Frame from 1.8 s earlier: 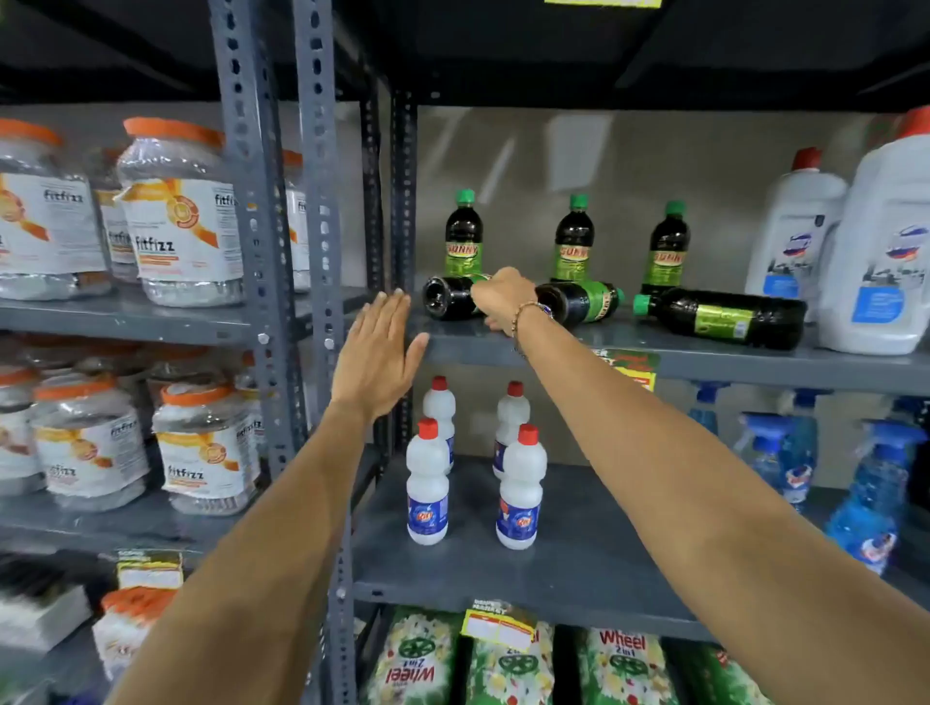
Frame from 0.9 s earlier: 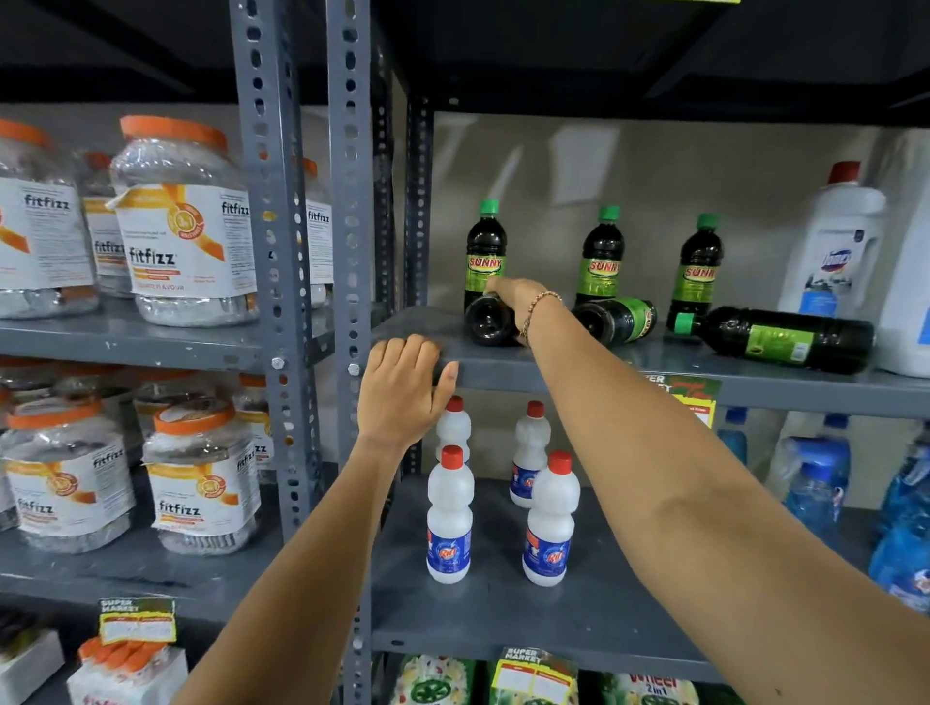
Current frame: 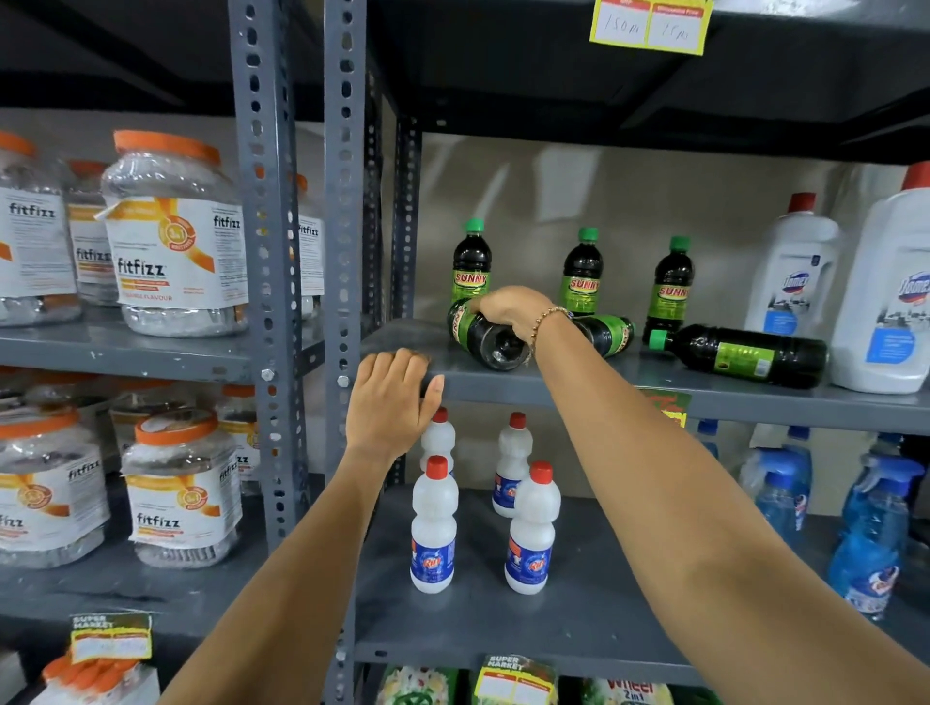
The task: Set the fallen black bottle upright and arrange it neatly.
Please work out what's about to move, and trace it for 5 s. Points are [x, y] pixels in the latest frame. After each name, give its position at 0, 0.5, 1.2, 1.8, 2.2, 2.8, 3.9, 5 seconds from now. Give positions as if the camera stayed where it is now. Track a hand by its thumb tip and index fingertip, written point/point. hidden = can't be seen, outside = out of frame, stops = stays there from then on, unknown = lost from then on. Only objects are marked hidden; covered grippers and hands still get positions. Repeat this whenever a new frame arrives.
black Sunny bottle with green cap: [484, 334] [458, 268] [468, 286] [471, 285] [472, 286] [475, 286] [469, 285] [467, 287]
right hand: [472, 300]/[486, 313] [437, 287]/[470, 289] [444, 330]/[497, 300] [442, 331]/[490, 312] [445, 338]/[489, 315] [440, 339]/[488, 318] [429, 342]/[485, 320] [434, 344]/[484, 326]

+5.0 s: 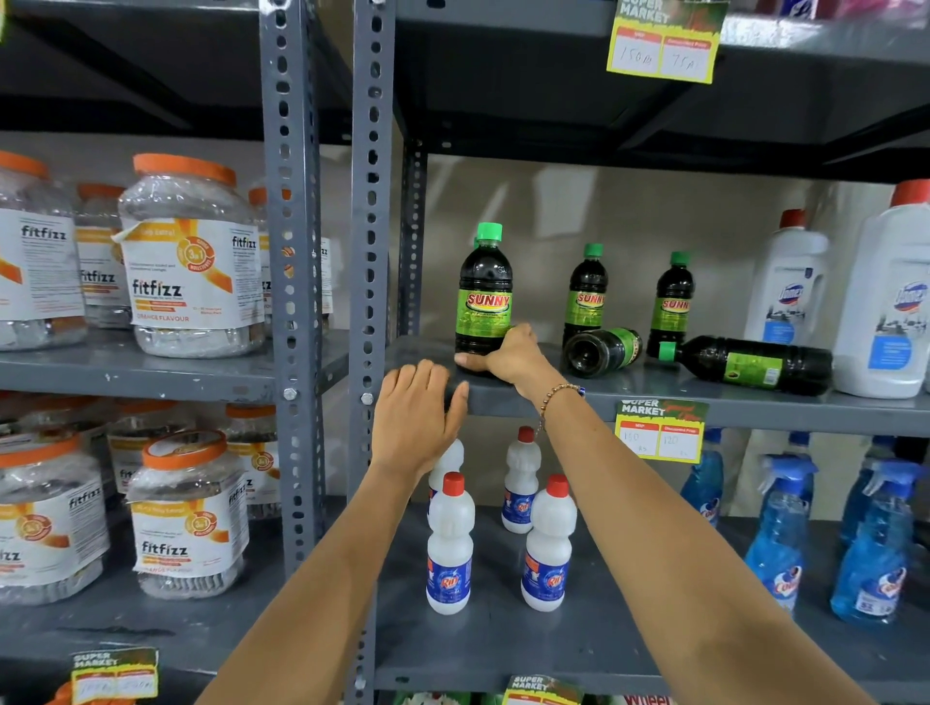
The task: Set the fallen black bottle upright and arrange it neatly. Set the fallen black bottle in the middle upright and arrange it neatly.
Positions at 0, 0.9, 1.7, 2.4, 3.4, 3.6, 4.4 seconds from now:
black Sunny bottle with green cap: [602, 350] [602, 350] [602, 350] [593, 354] [621, 306] [631, 303] [624, 309]
left hand: [461, 380]/[441, 391] [473, 354]/[464, 344] [470, 335]/[454, 342] [573, 387]/[544, 395] [569, 379]/[547, 395] stops
right hand: [454, 359]/[500, 341] [497, 355]/[496, 344] [533, 338]/[528, 348] [591, 317]/[629, 341] [612, 314]/[632, 328] [612, 325]/[646, 320] [620, 356]/[624, 329]

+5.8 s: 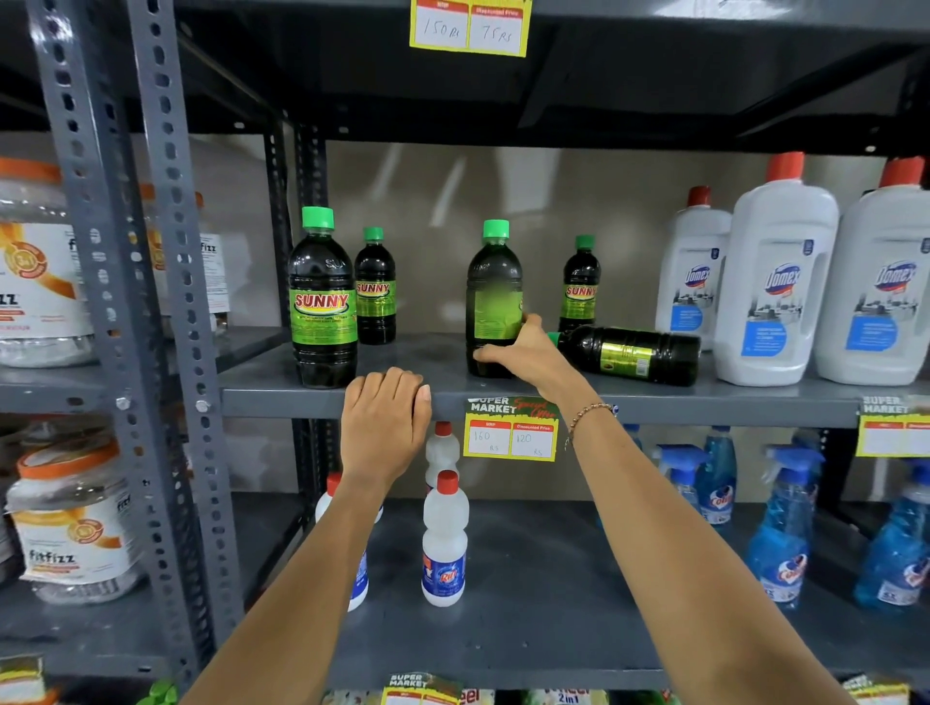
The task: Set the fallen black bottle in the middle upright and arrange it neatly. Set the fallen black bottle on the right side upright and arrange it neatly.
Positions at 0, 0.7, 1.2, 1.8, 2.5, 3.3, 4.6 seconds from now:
left hand: [418, 385]/[408, 388] [417, 385]/[407, 390] [418, 384]/[409, 389] [418, 362]/[412, 380] [501, 359]/[489, 339] [502, 369]/[477, 342] [601, 382]/[588, 372]
right hand: [472, 355]/[509, 326] [478, 363]/[506, 333] [467, 364]/[504, 333] [505, 349]/[530, 324] [504, 352]/[513, 334] [511, 364]/[517, 343] [624, 307]/[628, 298]

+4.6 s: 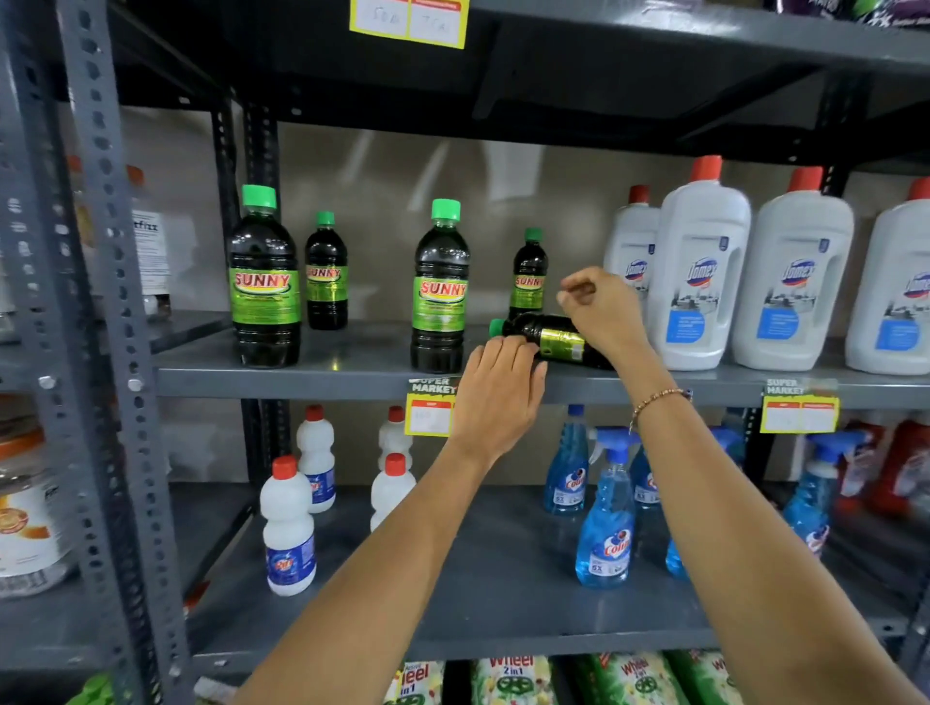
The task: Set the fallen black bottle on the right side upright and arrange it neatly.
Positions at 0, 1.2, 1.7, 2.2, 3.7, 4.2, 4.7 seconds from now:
black Sunny bottle with green cap: [558, 340] [561, 293] stops
left hand: [535, 363]/[525, 355] [530, 377]/[514, 369] [529, 378]/[514, 369] [531, 378]/[514, 370] [533, 379]/[518, 370] [534, 379]/[519, 370] [552, 345]/[520, 334]
right hand: [559, 294]/[564, 286] [534, 329]/[564, 313] [533, 343]/[558, 319] [530, 345]/[559, 320] [523, 346]/[543, 327] [524, 344]/[566, 321] [579, 337]/[584, 321]

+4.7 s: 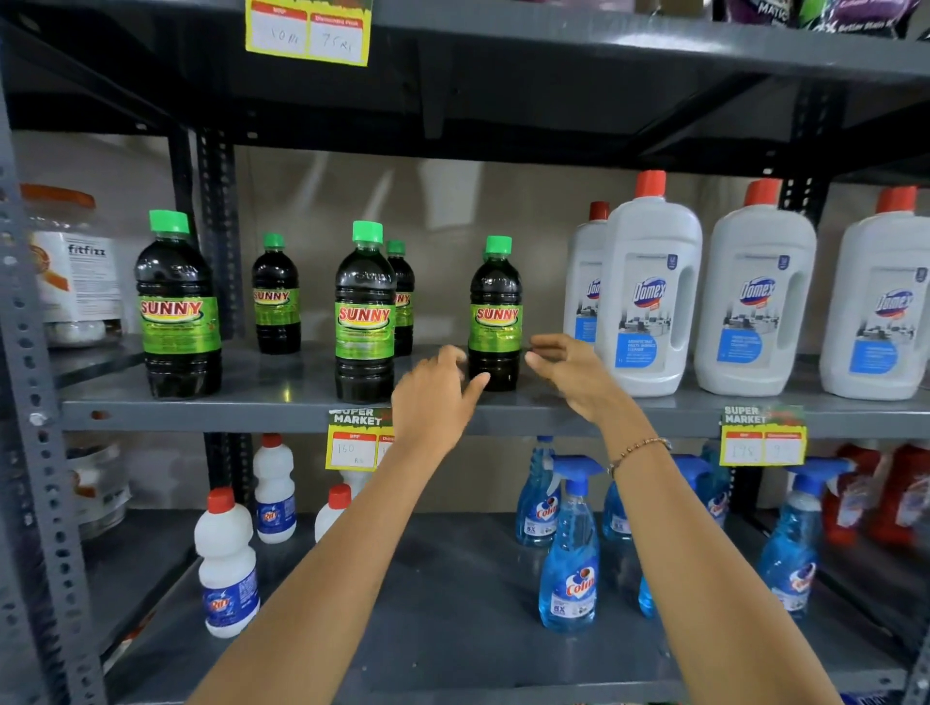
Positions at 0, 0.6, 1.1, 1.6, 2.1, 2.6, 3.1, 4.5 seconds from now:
left hand: [489, 371]/[460, 359] [492, 380]/[477, 354] [502, 392]/[476, 355] [500, 390]/[478, 354] [495, 391]/[468, 349] [353, 348]/[314, 320] [353, 382]/[340, 351] [354, 399]/[336, 361]
right hand: [523, 362]/[533, 344] [513, 371]/[518, 350] [522, 379]/[525, 356] [522, 379]/[525, 356] [529, 370]/[534, 351] [405, 369]/[413, 355] [378, 391]/[391, 365] [385, 392]/[398, 366]

